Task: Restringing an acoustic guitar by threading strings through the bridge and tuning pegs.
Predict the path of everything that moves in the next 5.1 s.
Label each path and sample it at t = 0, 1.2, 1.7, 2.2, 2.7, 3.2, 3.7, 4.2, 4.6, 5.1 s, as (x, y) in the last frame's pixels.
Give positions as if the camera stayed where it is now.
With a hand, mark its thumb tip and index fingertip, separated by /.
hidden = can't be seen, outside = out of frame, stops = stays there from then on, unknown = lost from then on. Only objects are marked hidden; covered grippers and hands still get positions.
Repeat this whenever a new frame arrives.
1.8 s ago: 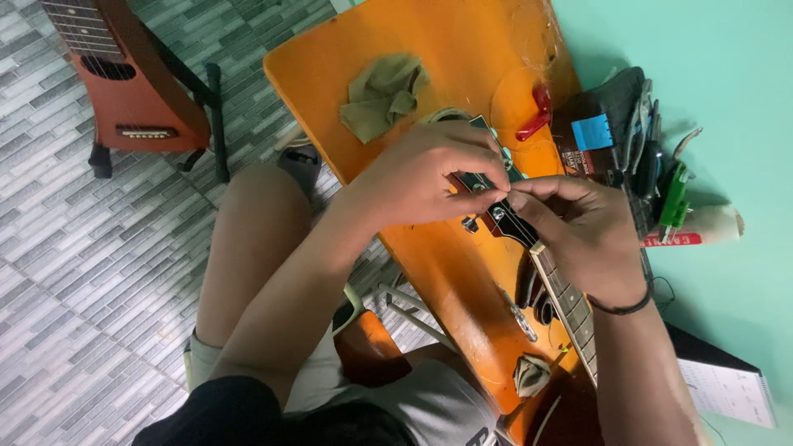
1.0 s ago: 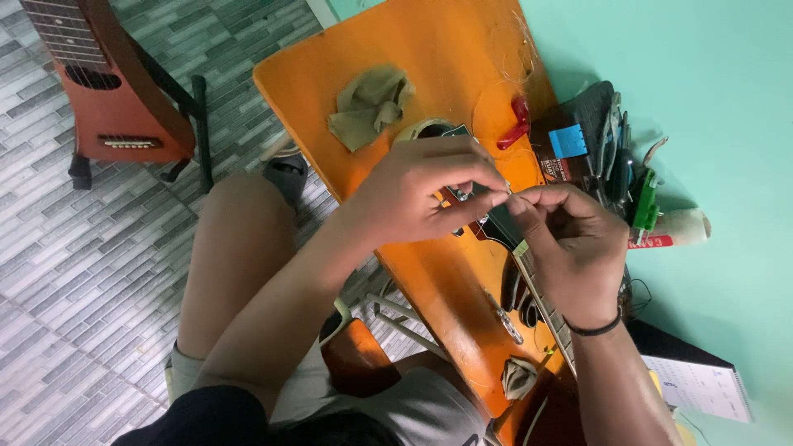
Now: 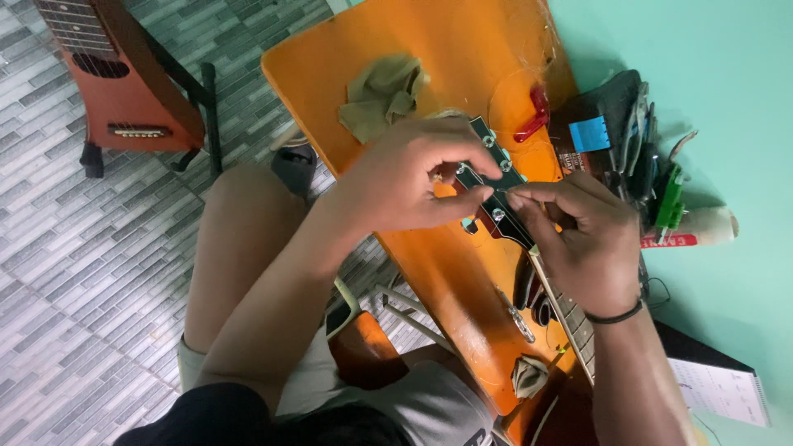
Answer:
thin steel guitar string: (502, 190) (490, 190) (495, 191) (490, 188) (487, 190) (483, 192) (494, 198) (497, 191) (492, 195) (489, 190)
left hand: (485, 186)/(495, 180) (441, 194)/(412, 198) (441, 197)/(416, 204) (427, 211)/(412, 210) (431, 206)/(434, 192) (446, 173)/(447, 179) (446, 177)/(442, 177) stops
right hand: (519, 193)/(518, 188) (506, 202)/(506, 202) (518, 206)/(517, 216) (505, 204)/(502, 209) (498, 200)/(495, 199) (492, 204)/(496, 197) (510, 207)/(518, 199) (518, 191)/(523, 192) (506, 204)/(513, 198) (497, 202)/(506, 202)

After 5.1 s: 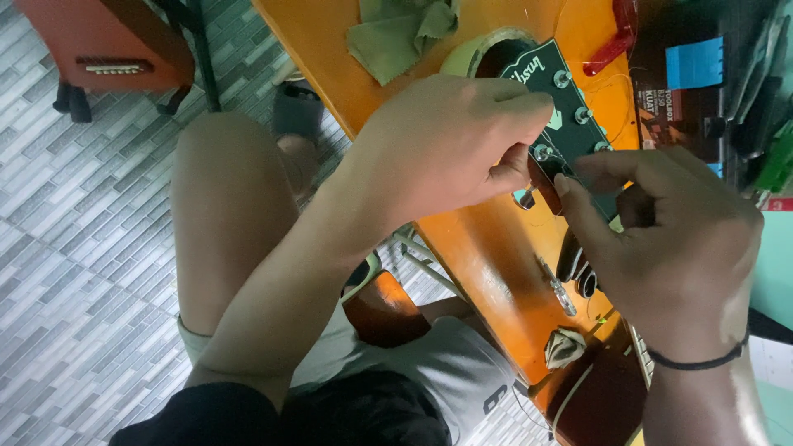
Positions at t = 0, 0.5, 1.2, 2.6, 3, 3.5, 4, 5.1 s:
thin steel guitar string: (561, 162) (557, 176) (570, 184) (568, 176) (561, 157) (562, 156) (563, 155) (550, 151)
left hand: (497, 139)/(492, 146) (507, 144)/(499, 149) (542, 184)/(550, 180) (554, 176)/(559, 159) (530, 127)/(523, 135) (531, 141)/(501, 158) (525, 137)/(504, 154) (525, 142)/(512, 150)
right hand: (567, 176)/(581, 177) (560, 190)/(567, 166) (581, 192)/(595, 186) (592, 192)/(586, 178) (579, 183)/(578, 166) (573, 182)/(581, 166) (577, 175)/(580, 167) (566, 160)/(565, 154)

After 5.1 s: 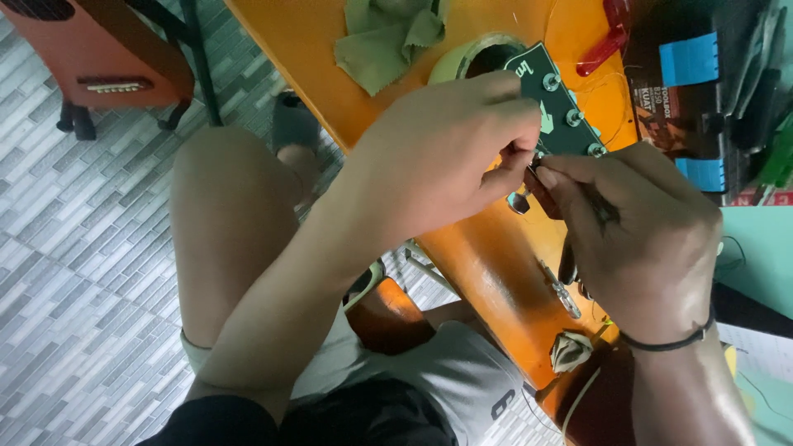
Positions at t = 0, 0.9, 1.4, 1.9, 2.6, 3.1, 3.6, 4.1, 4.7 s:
thin steel guitar string: (539, 160) (569, 174) (562, 172) (553, 159) (561, 170) (588, 209) (599, 215) stops
left hand: (513, 152)/(499, 160) (519, 135)/(501, 158) (518, 145)/(506, 157) (509, 156)/(499, 154) (529, 155)/(516, 158) (512, 129)/(515, 156) (528, 137)/(516, 162) (532, 137)/(521, 157) (542, 161)/(528, 153)
right hand: (557, 167)/(555, 161) (592, 186)/(601, 173) (580, 182)/(593, 169) (571, 172)/(585, 168) (583, 188)/(582, 179) (626, 266)/(630, 249) (656, 266)/(656, 254) (655, 257)/(649, 246) (643, 254)/(642, 244)

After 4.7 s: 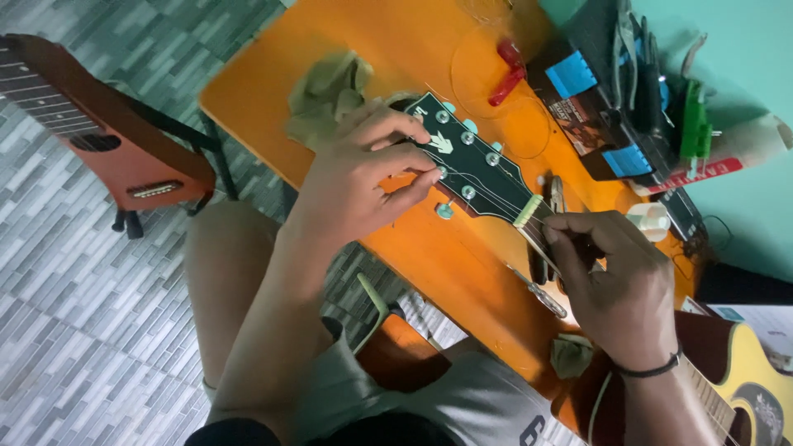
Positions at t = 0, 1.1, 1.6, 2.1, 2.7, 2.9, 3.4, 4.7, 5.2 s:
left hand: (436, 172)/(427, 169) (441, 183)/(436, 152) (446, 160)/(436, 167) (443, 160)/(435, 168) (442, 161)/(434, 168) (443, 160)/(434, 168) (441, 168)/(436, 168) (406, 169)/(395, 157) (420, 203)/(401, 200)
right hand: (556, 232)/(555, 225) (558, 218)/(558, 214) (549, 239)/(551, 233) (549, 244)/(570, 243) (540, 242)/(561, 231) (541, 241)/(560, 231) (549, 239)/(547, 237) (554, 251)/(549, 238) (531, 230)/(543, 223)

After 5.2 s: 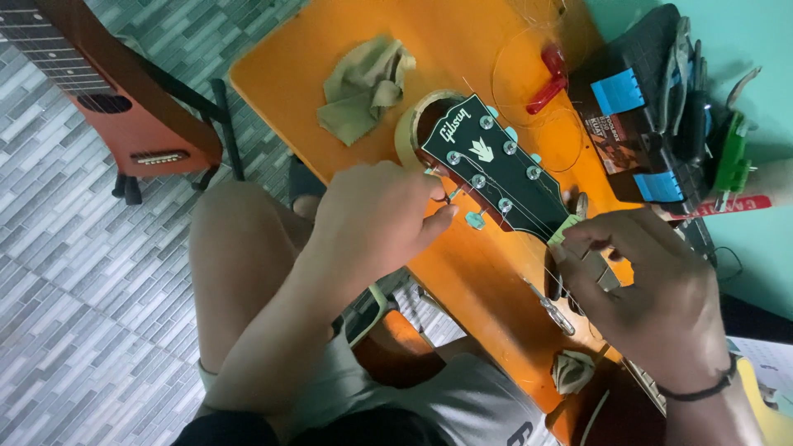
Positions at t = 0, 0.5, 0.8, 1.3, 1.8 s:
left hand: (452, 210)/(429, 203) (432, 165)/(416, 210) (422, 165)/(428, 207) (417, 164)/(427, 205) (411, 180)/(416, 208)
right hand: (566, 252)/(579, 245) (579, 240)/(578, 235) (579, 238)/(573, 246) (576, 235)/(573, 245) (576, 246)/(574, 254)

